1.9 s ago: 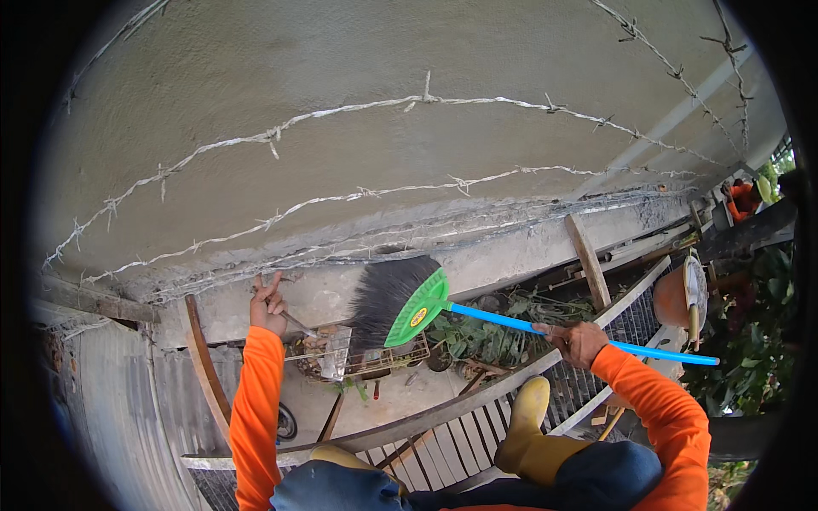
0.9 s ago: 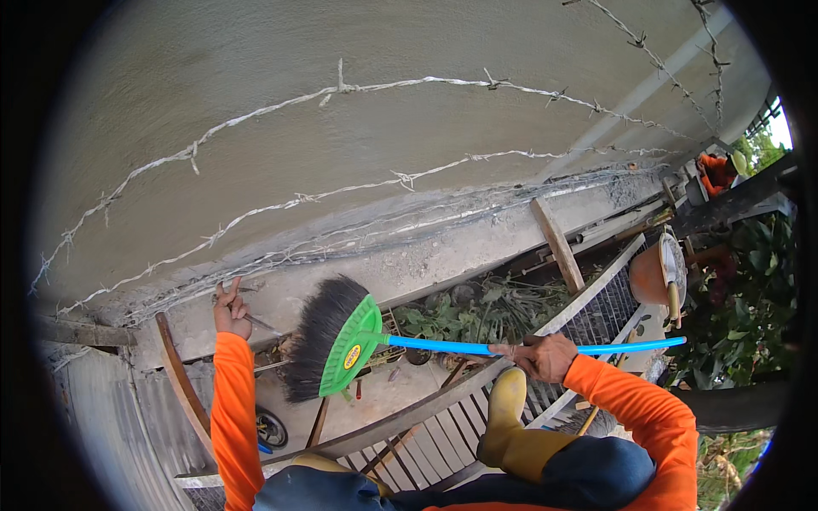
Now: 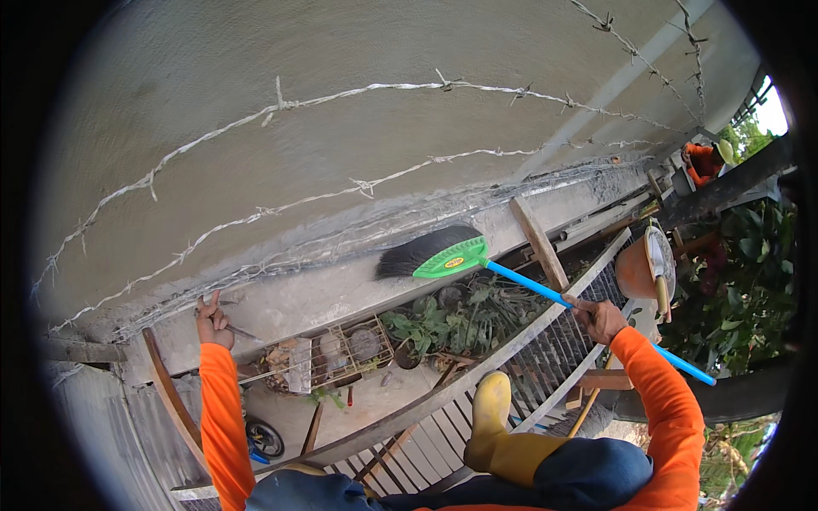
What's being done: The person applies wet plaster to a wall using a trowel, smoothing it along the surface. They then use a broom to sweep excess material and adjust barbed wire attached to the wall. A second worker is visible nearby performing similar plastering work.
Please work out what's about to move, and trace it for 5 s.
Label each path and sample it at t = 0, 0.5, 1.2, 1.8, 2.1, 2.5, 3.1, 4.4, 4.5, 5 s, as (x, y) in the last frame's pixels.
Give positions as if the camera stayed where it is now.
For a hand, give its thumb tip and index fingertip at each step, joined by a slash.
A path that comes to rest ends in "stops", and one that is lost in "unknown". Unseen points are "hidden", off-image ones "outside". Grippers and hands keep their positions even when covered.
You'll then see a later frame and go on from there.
green broom with blue handle: (514, 276) (468, 298) (527, 301) (540, 260) (543, 272) (626, 269) (573, 299) (595, 289) stops
steel trowel with wooden handle: (658, 267) (658, 267) (658, 267) (658, 267) (658, 267) (658, 267) (658, 267) (499, 299) (457, 304) (443, 272)
thin metal chisel: (238, 331) (235, 329) (238, 333) (260, 360) (272, 373) (324, 364) hidden (384, 281) stops
left hand: (212, 306)/(200, 294) (211, 304)/(198, 293) (213, 307)/(199, 297) (228, 327)/(218, 316) (254, 363)/(258, 359) (316, 358)/(324, 361) (367, 282)/(370, 283) (371, 254)/(363, 240) stops
right hand: (578, 314)/(568, 300) (534, 330)/(524, 317) (586, 336)/(578, 320) (610, 309)/(602, 298) (610, 319)/(604, 308) (661, 339)/(654, 340) (568, 360)/(573, 355) (530, 320)/(532, 312) (492, 315)/(493, 307) (478, 285)/(473, 283)

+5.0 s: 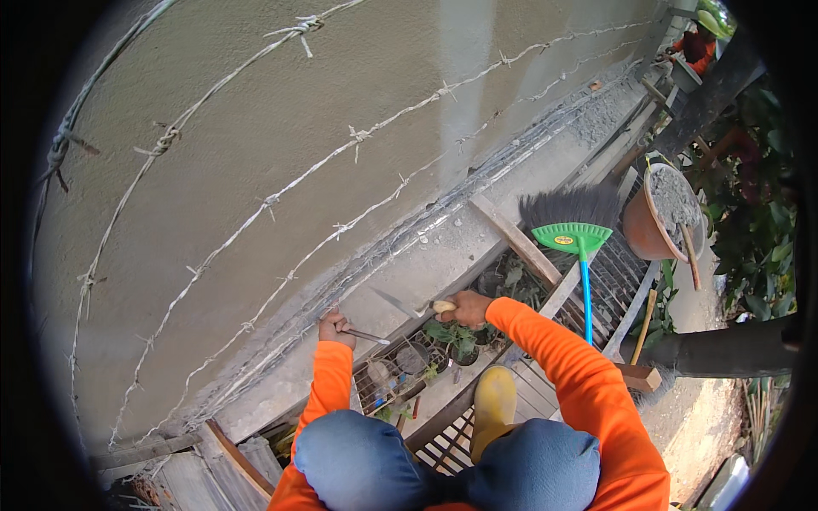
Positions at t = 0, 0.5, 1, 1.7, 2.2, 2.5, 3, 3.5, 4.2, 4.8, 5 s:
steel trowel with wooden handle: (412, 310) (467, 262) (464, 259) (462, 290) (459, 283) (476, 271) (448, 247) (441, 248) (470, 243) (663, 201) (560, 239)
thin metal chisel: (363, 335) (363, 334) (360, 335) (354, 333) (352, 332) (349, 333) (347, 334) (348, 336) (348, 328) stops
left hand: (340, 314)/(335, 301) (341, 313)/(336, 303) (337, 311)/(334, 298) (333, 311)/(328, 305) (332, 311)/(327, 305) (331, 311)/(326, 304) (329, 312)/(324, 303) (330, 315)/(325, 308) (328, 309)/(320, 309) (324, 305)/(318, 310) (321, 308)/(314, 312)
right hand: (447, 317)/(448, 309) (492, 279)/(496, 278) (496, 268)/(502, 273) (501, 292)/(500, 278) (466, 307)/(471, 308) (455, 292)/(475, 289) (421, 260)/(445, 258) (418, 258)/(437, 258) (451, 263)/(464, 261) (660, 204)/(656, 208) (552, 272)/(551, 266)

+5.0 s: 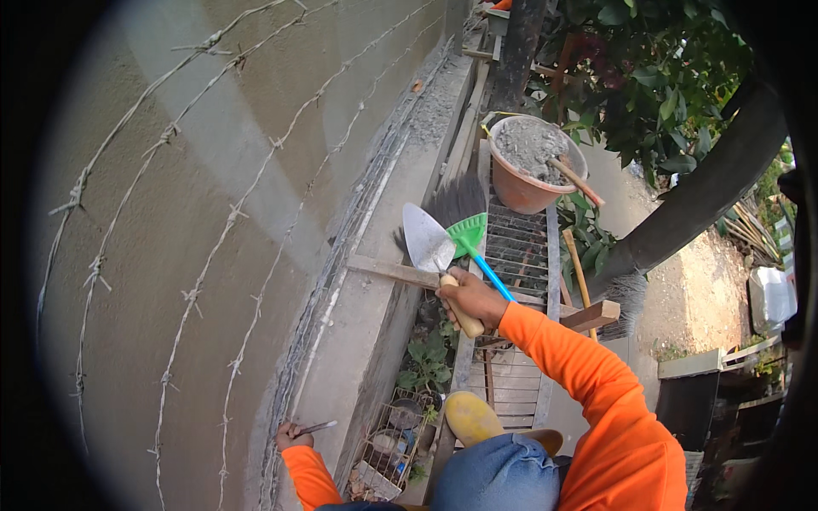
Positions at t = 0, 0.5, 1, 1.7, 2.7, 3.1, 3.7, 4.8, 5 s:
steel trowel with wooden handle: (435, 255) (376, 298) (361, 304) (374, 340) (372, 321) (503, 173) (526, 324) (522, 304) (524, 308)
thin metal chisel: (313, 429) (315, 431) (313, 432) (314, 432) (326, 430) (330, 428) hidden (327, 315) (368, 254)
left hand: (286, 424)/(282, 430) (288, 423)/(282, 425) (287, 424)/(282, 424) (287, 423)/(282, 423) (299, 422)/(293, 422) (303, 418)/(297, 411) (318, 425)/(317, 419) (349, 312)/(347, 306) (379, 268)/(389, 245)
right hand: (444, 289)/(442, 284) (386, 319)/(388, 314) (378, 331)/(378, 320) (358, 360)/(368, 358) (367, 340)/(369, 342) (507, 171)/(500, 181) (535, 365)/(538, 358) (522, 346)/(532, 335) (523, 349)/(533, 339)

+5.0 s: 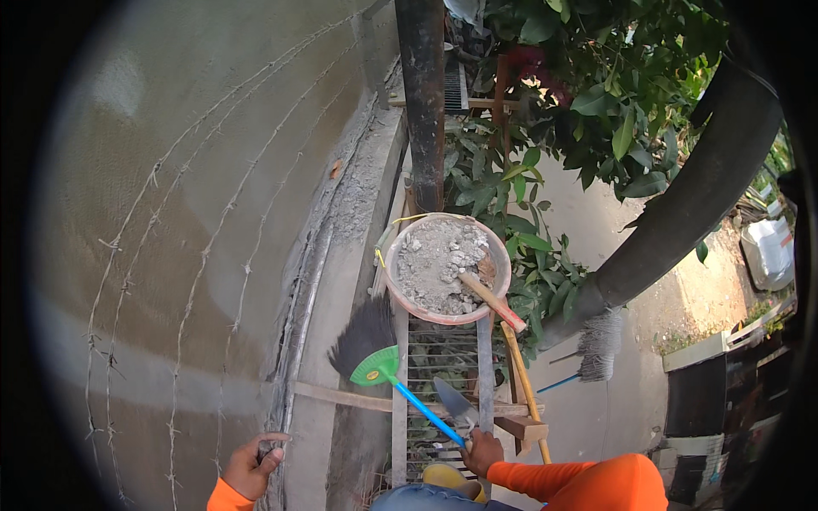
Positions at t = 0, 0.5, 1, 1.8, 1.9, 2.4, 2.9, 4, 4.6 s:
green broom with blue handle: (409, 396) (409, 396) (413, 422) (422, 241) (440, 213) (430, 220) (425, 221) (406, 222) (324, 232)
steel trowel with wooden handle: (463, 411) (464, 403) (511, 404) (531, 236) (524, 218) (493, 234) (507, 238) (518, 218) (417, 340)
thin metal chisel: (266, 450) (394, 501) (332, 467) (283, 430) (277, 424) hidden hidden hidden hidden
left hand: (277, 459)/(282, 437) (394, 504)/(414, 483) (404, 424)/(415, 403) (298, 428)/(297, 419) (291, 417)/(293, 408) (245, 425)/(251, 416) (260, 420)/(264, 408) (256, 447)/(257, 435) (244, 473)/(246, 458)
right hand: (463, 451)/(474, 439) (467, 449)/(477, 435) (522, 462)/(533, 435) (542, 318)/(552, 287) (527, 287)/(537, 261) (500, 282)/(511, 261) (501, 287)/(520, 273) (508, 263)/(530, 253) (422, 367)/(441, 355)

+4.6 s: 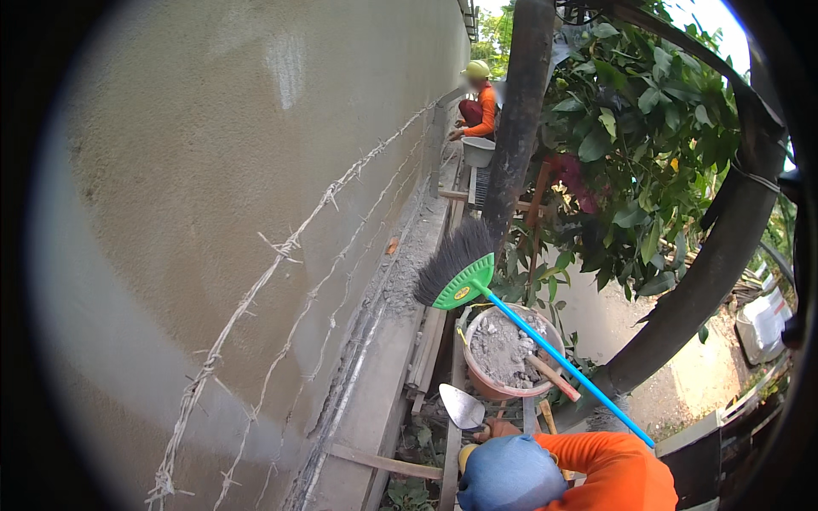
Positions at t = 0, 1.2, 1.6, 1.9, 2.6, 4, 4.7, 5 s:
thin metal chisel: hidden hidden outside hidden (104, 457) hidden hidden hidden
barbed wire strand: (284, 250) (278, 236) (271, 120) (277, 102) (196, 135) (379, 302) (312, 340) (312, 340)
right hand: (474, 438)/(488, 428) (337, 156)/(320, 177) (351, 78)/(342, 93) (357, 75)/(349, 90) (290, 94)/(289, 112) (392, 226)/(410, 224) (251, 335)/(259, 313) (226, 300)/(232, 281)

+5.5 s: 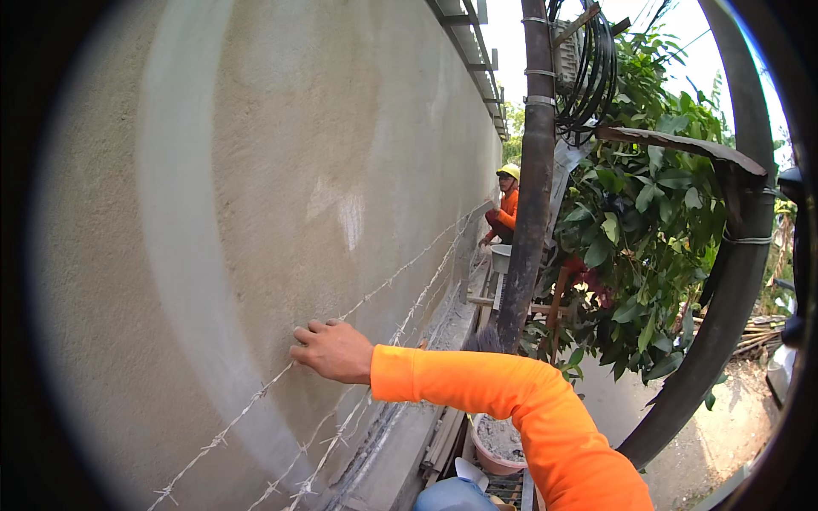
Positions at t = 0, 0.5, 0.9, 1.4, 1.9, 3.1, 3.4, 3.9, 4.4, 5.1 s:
thin metal chisel: hidden hidden hidden hidden (213, 487) (246, 473) (242, 469) (226, 497) stops
barbed wire strand: (391, 342) (391, 342) (372, 354) (385, 356) (379, 367) (226, 506) (138, 488) (380, 304) (364, 278) (330, 286)
left hand: outside outside (241, 503)/(245, 496) (252, 482)/(242, 474) (201, 452)/(202, 449) (244, 446)/(246, 446) (239, 446)/(241, 442) (216, 465)/(224, 466) (219, 463)/(228, 467) (223, 463)/(229, 465)
right hand: (304, 369)/(305, 359) (318, 390)/(323, 379) (317, 436)/(319, 417) (326, 437)/(317, 418) (335, 443)/(321, 411) (323, 409)/(316, 396) (295, 364)/(285, 357) (292, 379)/(297, 362) (263, 334)/(274, 315) (268, 342)/(273, 324)

